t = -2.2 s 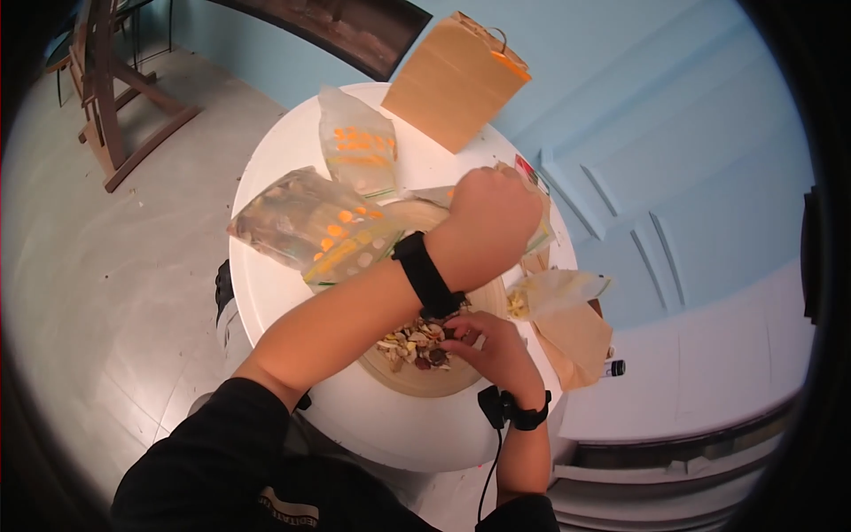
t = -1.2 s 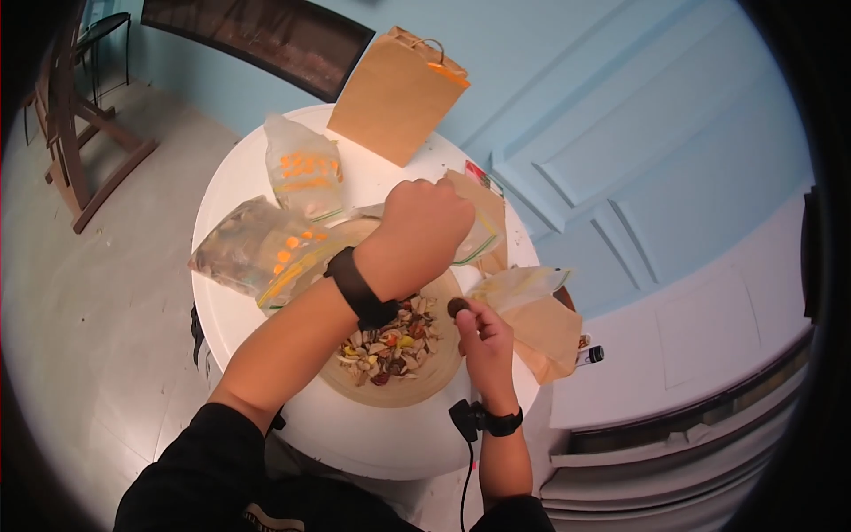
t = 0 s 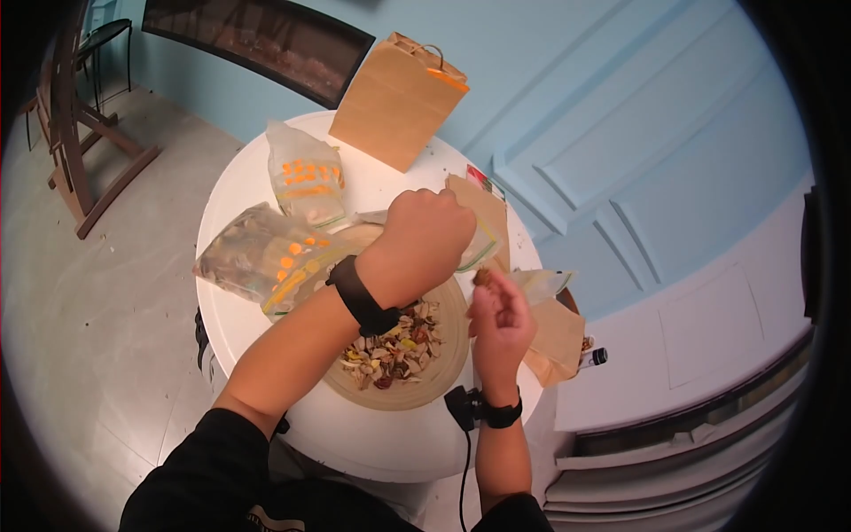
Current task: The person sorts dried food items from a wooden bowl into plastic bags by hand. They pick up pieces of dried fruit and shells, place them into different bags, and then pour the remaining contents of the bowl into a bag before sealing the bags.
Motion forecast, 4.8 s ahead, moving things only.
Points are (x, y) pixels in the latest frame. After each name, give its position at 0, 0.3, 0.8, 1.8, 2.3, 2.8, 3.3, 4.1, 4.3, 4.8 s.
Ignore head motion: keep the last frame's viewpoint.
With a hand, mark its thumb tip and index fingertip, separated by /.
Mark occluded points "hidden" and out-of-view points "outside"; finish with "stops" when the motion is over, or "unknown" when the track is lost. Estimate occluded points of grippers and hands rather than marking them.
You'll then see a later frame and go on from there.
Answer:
small dark dried fruit piece: hidden hidden hidden hidden hidden (412, 360) (475, 255) hidden hidden hidden
right hand: (467, 291)/(479, 269) (439, 286)/(444, 268) (391, 335)/(387, 324) (485, 258)/(488, 253) (404, 384)/(403, 362) (416, 364)/(416, 349) (489, 267)/(495, 256) (392, 356)/(400, 344) (393, 355)/(397, 343) (418, 336)/(424, 314)

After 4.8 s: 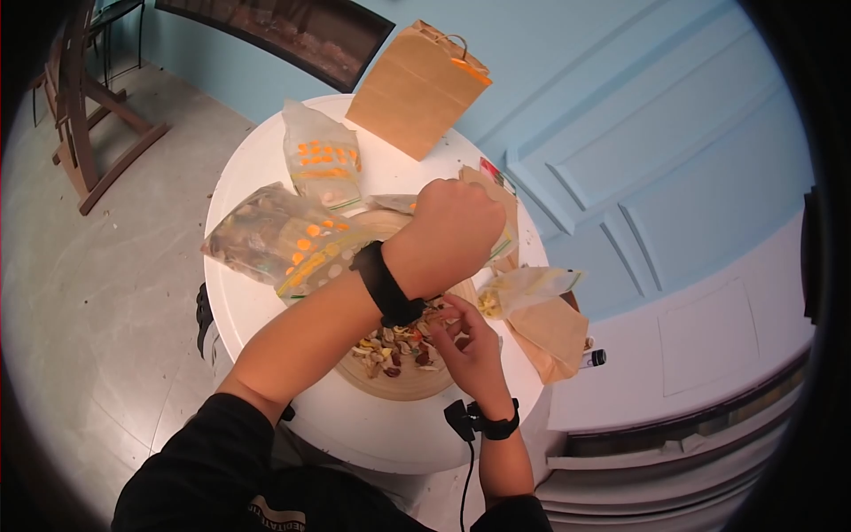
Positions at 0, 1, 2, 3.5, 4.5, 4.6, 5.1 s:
right hand: (432, 326)/(438, 304) (429, 318)/(433, 302) (444, 317)/(452, 310) (430, 332)/(438, 325) (425, 274)/(427, 271) (423, 276)/(425, 271) (466, 289)/(461, 288)

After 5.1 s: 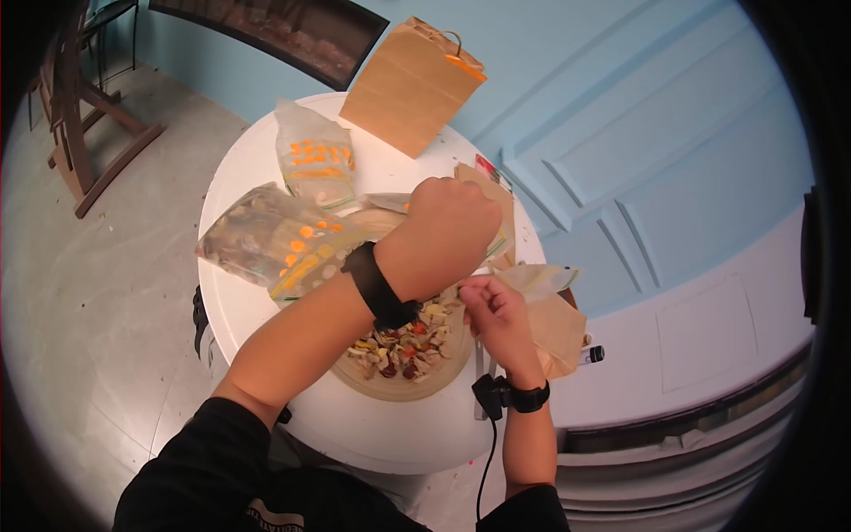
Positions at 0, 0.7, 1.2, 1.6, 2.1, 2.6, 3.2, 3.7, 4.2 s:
right hand: (461, 288)/(457, 287) (489, 248)/(498, 233) (427, 322)/(426, 321) (431, 308)/(429, 304) (422, 309)/(425, 302) (443, 308)/(449, 301) (436, 308)/(439, 299) (421, 331)/(419, 322) (456, 312)/(458, 301)

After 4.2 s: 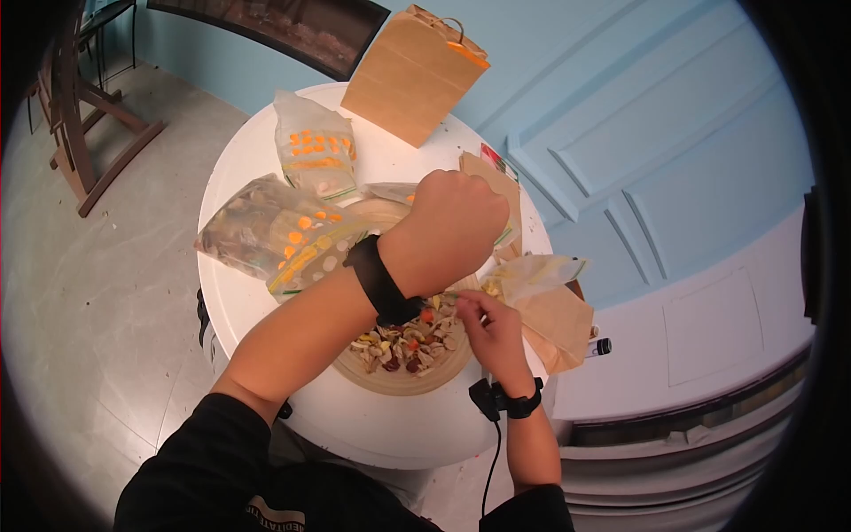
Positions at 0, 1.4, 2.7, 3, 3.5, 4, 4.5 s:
clear zip bag with orange dots and dark dried fruit: (452, 214) (453, 215) (451, 213) (450, 211) (429, 215) stops
left hand: (477, 227)/(468, 225) (477, 227)/(467, 227) (472, 223)/(465, 221) (471, 229)/(461, 215) (306, 284)/(312, 259) (327, 306)/(331, 287) (315, 289)/(323, 251)
right hand: (460, 303)/(462, 292) (416, 348)/(417, 338) (439, 332)/(437, 320) (447, 330)/(443, 319) (463, 338)/(462, 325) (474, 340)/(476, 335) (470, 338)/(471, 331)

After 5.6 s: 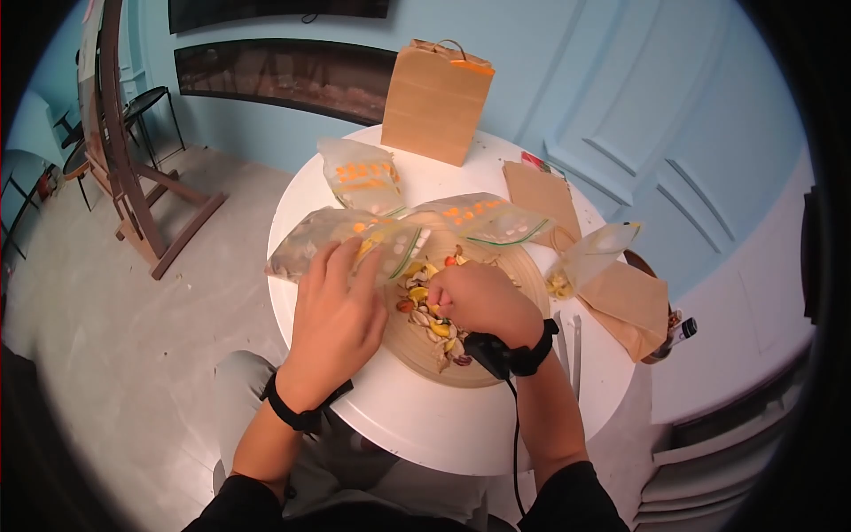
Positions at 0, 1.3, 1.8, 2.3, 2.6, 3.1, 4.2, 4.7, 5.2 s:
left hand: (371, 299)/(374, 251) (410, 321)/(421, 294) (420, 320)/(425, 283) (408, 310)/(403, 294) (403, 315)/(410, 308) (423, 313)/(410, 294) (412, 328)/(407, 324) (402, 316)/(405, 294) (429, 314)/(405, 294)
right hand: (442, 311)/(438, 301) (434, 316)/(434, 302) (431, 307)/(437, 307) (440, 289)/(441, 281) (426, 300)/(427, 290) (444, 294)/(437, 272) (414, 278)/(418, 261) (451, 282)/(452, 278) (434, 296)/(425, 299)

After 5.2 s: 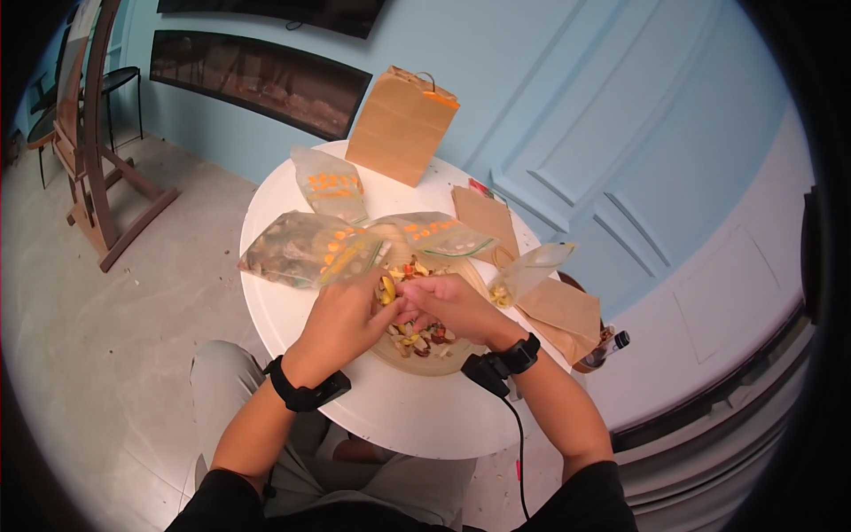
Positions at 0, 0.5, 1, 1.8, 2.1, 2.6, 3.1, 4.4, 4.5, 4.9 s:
right hand: (406, 291)/(394, 296) (433, 305)/(435, 299) (427, 294)/(429, 297) (407, 324)/(411, 324) (412, 333)/(417, 329) (437, 282)/(434, 289) (438, 287)/(431, 290) (429, 309)/(433, 302) (431, 306)/(436, 300) (430, 299)/(432, 298)

